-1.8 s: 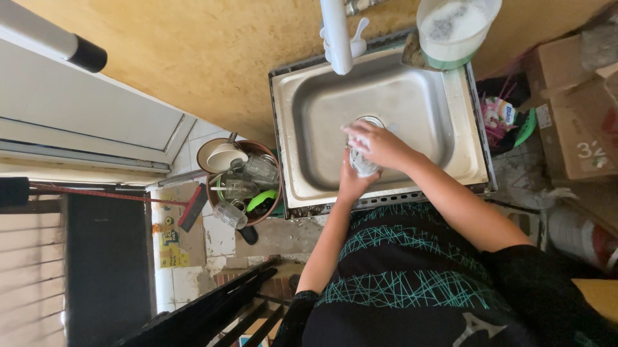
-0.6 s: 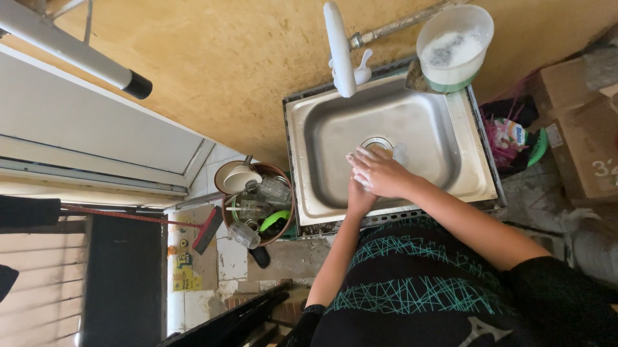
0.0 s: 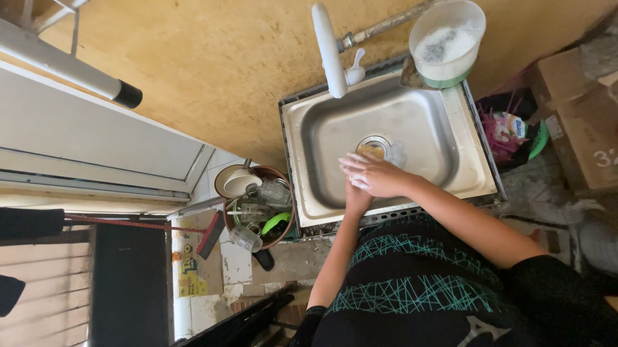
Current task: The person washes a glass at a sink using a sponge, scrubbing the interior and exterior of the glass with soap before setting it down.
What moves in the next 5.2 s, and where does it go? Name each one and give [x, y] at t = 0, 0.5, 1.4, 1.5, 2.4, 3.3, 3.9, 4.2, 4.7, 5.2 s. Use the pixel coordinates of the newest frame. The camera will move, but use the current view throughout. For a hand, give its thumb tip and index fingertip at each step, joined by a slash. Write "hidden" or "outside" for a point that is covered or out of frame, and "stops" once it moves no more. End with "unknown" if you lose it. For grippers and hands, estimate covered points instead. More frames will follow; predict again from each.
yellow and green sponge: hidden hidden [362, 172] [362, 168] [359, 162] [359, 171] [373, 170] [363, 170] [364, 170] [368, 161]
right hand: [354, 182]/[349, 176] [362, 182]/[352, 176] [354, 183]/[344, 163] [355, 183]/[350, 160] [359, 185]/[346, 179] [363, 180]/[348, 165] [373, 187]/[356, 165] [354, 184]/[348, 165] [364, 190]/[359, 190] [360, 175]/[351, 154]

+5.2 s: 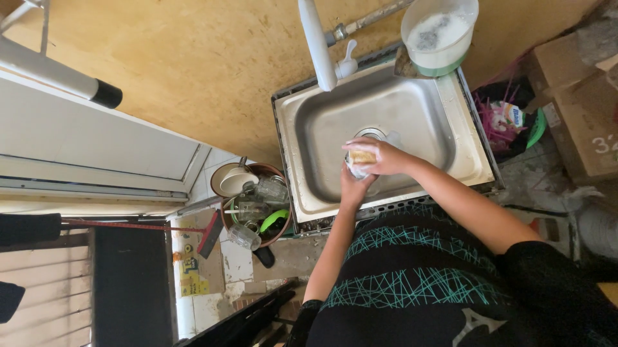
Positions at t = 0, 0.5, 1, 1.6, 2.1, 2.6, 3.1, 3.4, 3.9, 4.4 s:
yellow and green sponge: [362, 156] [364, 153] [354, 161] [350, 175] [346, 170] [343, 167] [352, 167] [351, 163] [353, 160] [353, 158]
right hand: [355, 171]/[345, 150] [353, 165]/[347, 146] [346, 170]/[344, 154] [349, 182]/[339, 170] [347, 178]/[338, 167] [345, 190]/[338, 182] [354, 177]/[345, 164] [353, 187]/[343, 181] [354, 171]/[347, 160] [357, 162]/[348, 156]

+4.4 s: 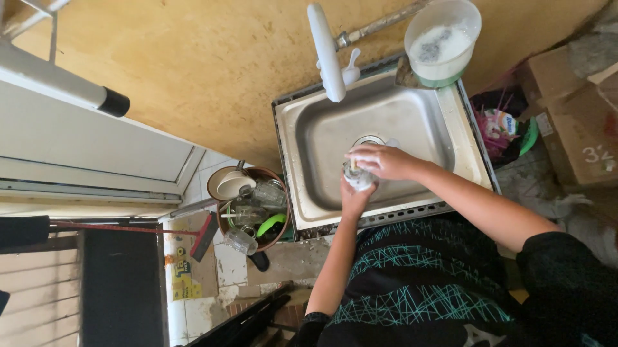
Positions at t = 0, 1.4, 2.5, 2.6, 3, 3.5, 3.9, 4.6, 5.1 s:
clear glass mug with handle: [357, 175] [328, 168] [331, 168] [338, 168] [348, 177] [357, 180] [353, 177] [348, 176] [354, 177]
yellow and green sponge: [355, 163] [347, 172] [344, 170] [355, 157] [362, 156] [374, 156] [383, 172] [379, 144] [377, 163]
left hand: [381, 184]/[357, 164] [297, 166]/[327, 158] [307, 148]/[341, 143] [305, 146]/[340, 141] [330, 144]/[359, 153] [369, 156]/[345, 154] [378, 176]/[346, 146] [368, 174]/[336, 148] [366, 166]/[345, 147]
right hand: [359, 167]/[351, 160] [348, 186]/[334, 174] [351, 177]/[334, 160] [360, 160]/[350, 143] [354, 154]/[347, 146] [365, 158]/[366, 151] [365, 149]/[364, 151] [367, 124]/[370, 120] [377, 167]/[365, 156]

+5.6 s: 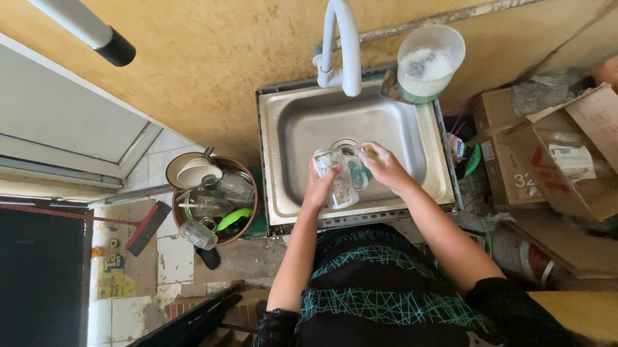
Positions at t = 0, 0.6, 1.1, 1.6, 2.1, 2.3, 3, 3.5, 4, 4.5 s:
clear glass mug with handle: [336, 179] [337, 177] [338, 177] [338, 175] [336, 175] [338, 175] [339, 176] [337, 175] [330, 171] [326, 167]
yellow and green sponge: [360, 168] [359, 164] [362, 164] [362, 163] [365, 161] [363, 163] [355, 161] [362, 161] [353, 166] [354, 155]
left hand: [353, 162]/[322, 150] [351, 165]/[324, 149] [353, 164]/[320, 149] [355, 165]/[320, 147] [351, 161]/[319, 148] [354, 162]/[320, 149] [357, 160]/[322, 149] [352, 161]/[321, 148] [337, 151]/[304, 148] [323, 152]/[310, 145]
right hand: [358, 155]/[354, 146] [362, 168]/[343, 152] [355, 171]/[356, 156] [354, 171]/[361, 154] [366, 163]/[370, 143] [355, 172]/[357, 154] [352, 170]/[354, 160] [365, 157]/[357, 151] [347, 173]/[347, 163] [357, 143]/[349, 141]

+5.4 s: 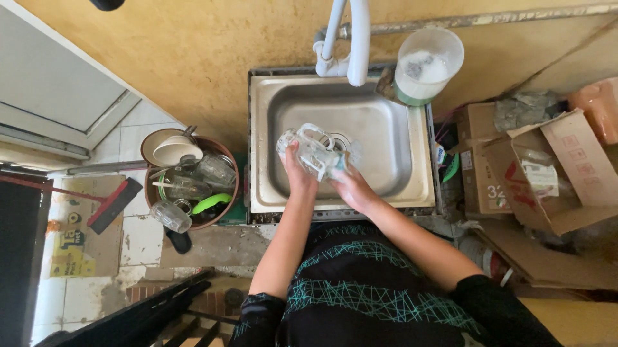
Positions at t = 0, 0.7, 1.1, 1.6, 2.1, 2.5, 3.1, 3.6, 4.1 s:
yellow and green sponge: [340, 164] [340, 170] [329, 167] [318, 174] [322, 173] [329, 171] [326, 162] [314, 158] [308, 159]
left hand: [297, 139]/[291, 136] [297, 142]/[281, 148] [296, 139]/[288, 137] stops
right hand: [328, 164]/[324, 153] [337, 171]/[336, 157] [340, 172]/[335, 160] [334, 190]/[318, 180] [331, 176]/[337, 177] [331, 190]/[331, 201] [337, 182]/[327, 169] [328, 185]/[315, 176] [320, 186]/[318, 181]

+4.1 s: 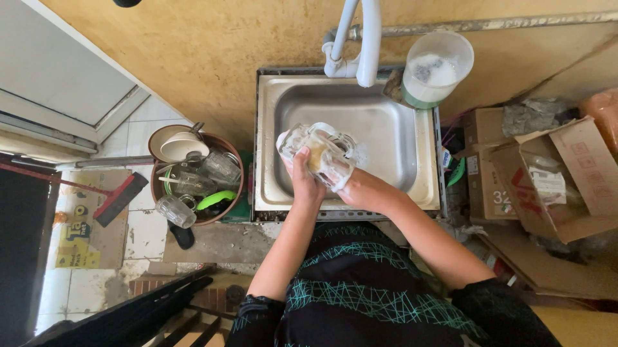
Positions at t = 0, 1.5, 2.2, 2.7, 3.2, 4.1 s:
clear glass mug with handle: [316, 157] [317, 161] [321, 159] [336, 167] [323, 162] [344, 163]
yellow and green sponge: [316, 157] [320, 171] [321, 160] [323, 160] [321, 175] [334, 154]
left hand: [308, 142]/[296, 135] [303, 146]/[300, 140] [304, 144]/[293, 134] [326, 165]/[301, 137] [309, 148]/[307, 138] [338, 149]/[325, 134]
right hand: [327, 185]/[325, 180] [330, 188]/[311, 159] [335, 182]/[331, 178] [333, 193]/[327, 184] [332, 186]/[313, 172] [353, 170]/[338, 155]

